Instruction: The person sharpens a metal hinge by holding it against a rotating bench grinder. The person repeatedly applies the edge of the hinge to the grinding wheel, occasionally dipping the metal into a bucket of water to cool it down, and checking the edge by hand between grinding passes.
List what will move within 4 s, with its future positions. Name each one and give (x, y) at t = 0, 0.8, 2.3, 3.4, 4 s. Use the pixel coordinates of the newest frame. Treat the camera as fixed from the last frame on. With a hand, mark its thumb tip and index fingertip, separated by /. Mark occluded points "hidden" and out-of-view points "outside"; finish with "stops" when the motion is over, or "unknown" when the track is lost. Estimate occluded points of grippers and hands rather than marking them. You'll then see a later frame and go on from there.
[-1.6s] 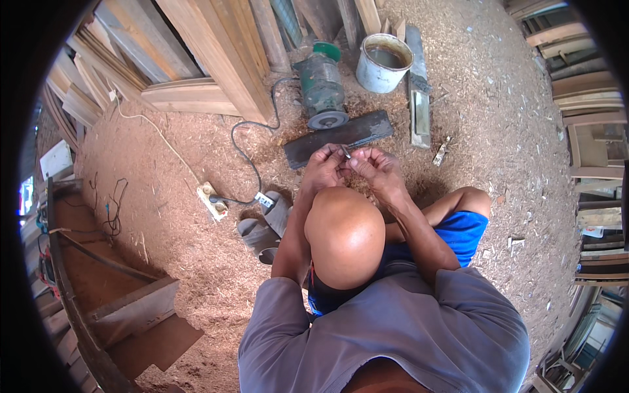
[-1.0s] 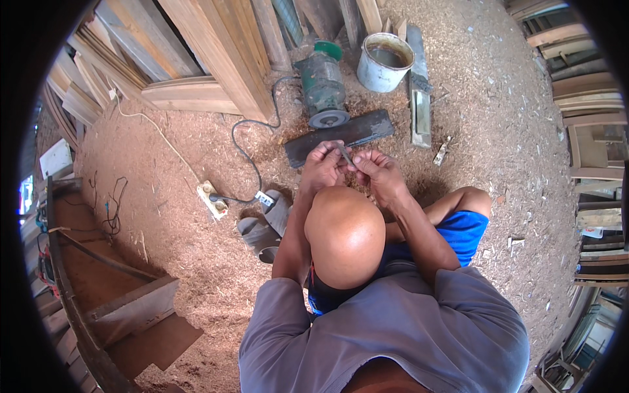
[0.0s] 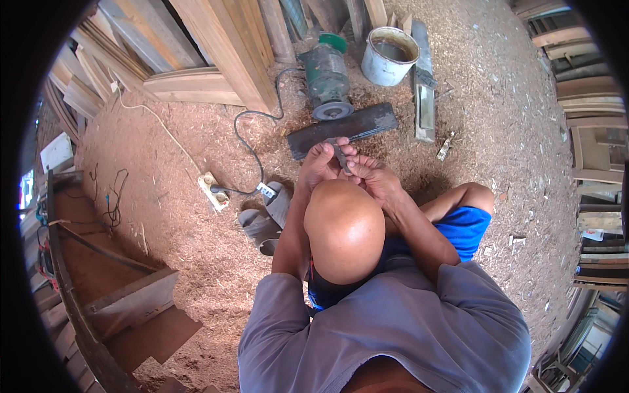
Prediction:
flat slotted metal hinge (blade): (341, 157) (337, 152) (337, 143) (336, 144) (331, 132)
left hand: (327, 144)/(344, 140) (339, 158)/(352, 153) (333, 140)/(336, 138) (325, 147)/(323, 147) (320, 136)/(315, 137)
right hand: (350, 162)/(349, 161) (348, 158)/(346, 156) (347, 150)/(344, 143) (349, 144)/(348, 145) (342, 131)/(344, 132)

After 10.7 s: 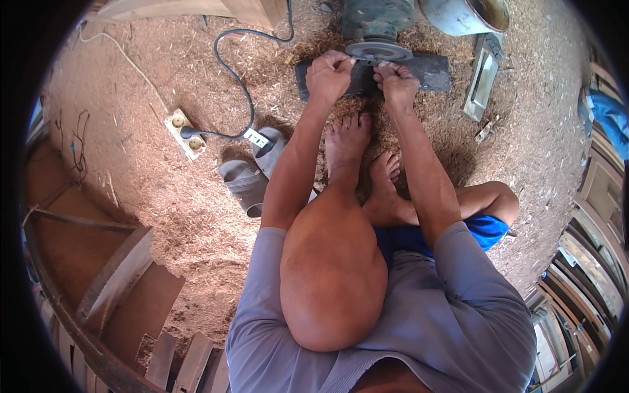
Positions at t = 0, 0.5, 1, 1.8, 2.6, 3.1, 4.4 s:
flat slotted metal hinge (blade): (366, 61) (364, 61) (361, 60) (357, 59) (321, 89) (307, 140) (329, 119)
left hand: (350, 62)/(343, 62) (348, 61)/(342, 61) (344, 62)/(342, 62) (338, 61)/(338, 63) (295, 86)/(288, 82) (285, 113)/(286, 104) (316, 103)/(316, 101)
right hand: (380, 63)/(381, 65) (380, 63)/(380, 65) (376, 62)/(376, 64) (369, 62)/(369, 63) (344, 105)/(340, 90) (344, 191)/(337, 168) (352, 157)/(347, 134)

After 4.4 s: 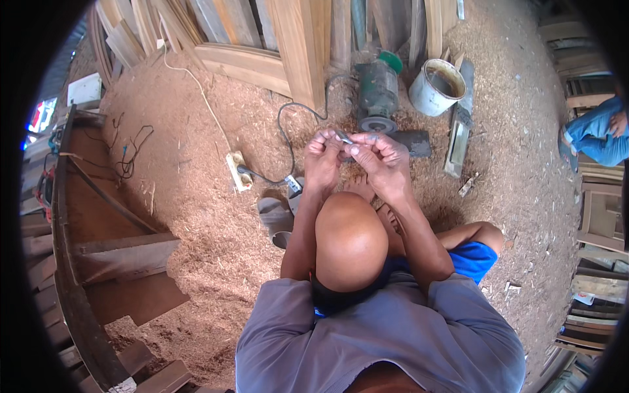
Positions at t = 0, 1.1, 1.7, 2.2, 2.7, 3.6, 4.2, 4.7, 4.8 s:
flat slotted metal hinge (blade): (344, 139) (345, 152) (345, 156) (344, 162) (345, 161) (363, 142) (426, 113) (415, 76) (414, 77)
left hand: (338, 137)/(339, 135) (337, 153)/(357, 148) (332, 153)/(353, 150) (325, 148)/(346, 145) (324, 151)/(351, 144) (338, 130)/(355, 120) (339, 106)/(344, 103) (368, 79)/(365, 92) (372, 81)/(367, 92)
right hand: (353, 148)/(351, 140) (356, 160)/(352, 158) (355, 163)/(354, 163) (355, 170)/(353, 168) (357, 169)/(354, 167) (374, 150)/(370, 148) (423, 122)/(418, 122) (410, 81)/(407, 81) (408, 82)/(405, 83)

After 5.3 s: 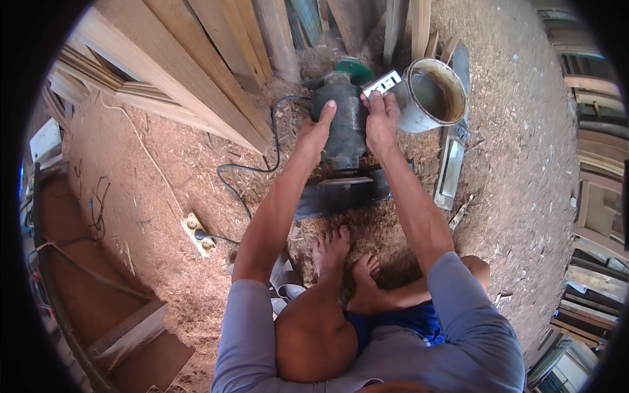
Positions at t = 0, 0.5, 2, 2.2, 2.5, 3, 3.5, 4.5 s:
flat slotted metal hinge (blade): (381, 84) (377, 82) (436, 286) (442, 279) (441, 255) (428, 241) (424, 241) (417, 243)
green bench grinder: (340, 118) (340, 120) (360, 165) stops
left hand: (331, 103)/(324, 111) (325, 105)/(315, 113) (425, 319)/(447, 240) (434, 305)/(451, 232) (440, 272)/(444, 234) (430, 259)/(430, 227) (428, 254)/(424, 232) (421, 261)/(421, 231)
right hand: (375, 92)/(370, 94) (371, 88)/(366, 90) (442, 298)/(429, 295) (451, 292)/(439, 292) (456, 267)/(443, 269) (446, 252)/(431, 240) (444, 246)/(428, 243) (436, 253)/(423, 252)

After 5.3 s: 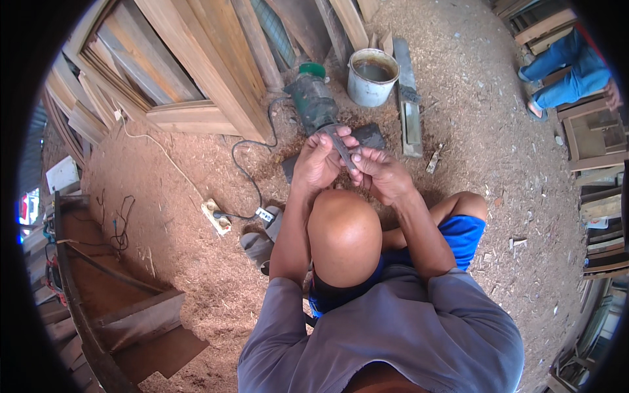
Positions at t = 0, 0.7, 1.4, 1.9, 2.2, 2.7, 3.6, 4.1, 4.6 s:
flat slotted metal hinge (blade): (342, 149) (343, 151) (337, 142) (340, 141) (339, 147) (335, 157) (335, 157) (336, 160) (334, 167)
left hand: (322, 138)/(343, 129) (318, 136)/(342, 132) (339, 155)/(360, 140) (340, 152)/(360, 133) (328, 138)/(330, 126) (309, 141)/(336, 132) (316, 146)/(335, 139) (324, 167)/(322, 163) (324, 173)/(321, 173)
right hand: (355, 156)/(347, 160) (357, 156)/(348, 158) (351, 148)/(345, 149) (353, 150)/(347, 152) (353, 160)/(351, 163) (350, 161)/(345, 167) (351, 162)/(347, 167) (356, 158)/(353, 158) (345, 168)/(346, 169)

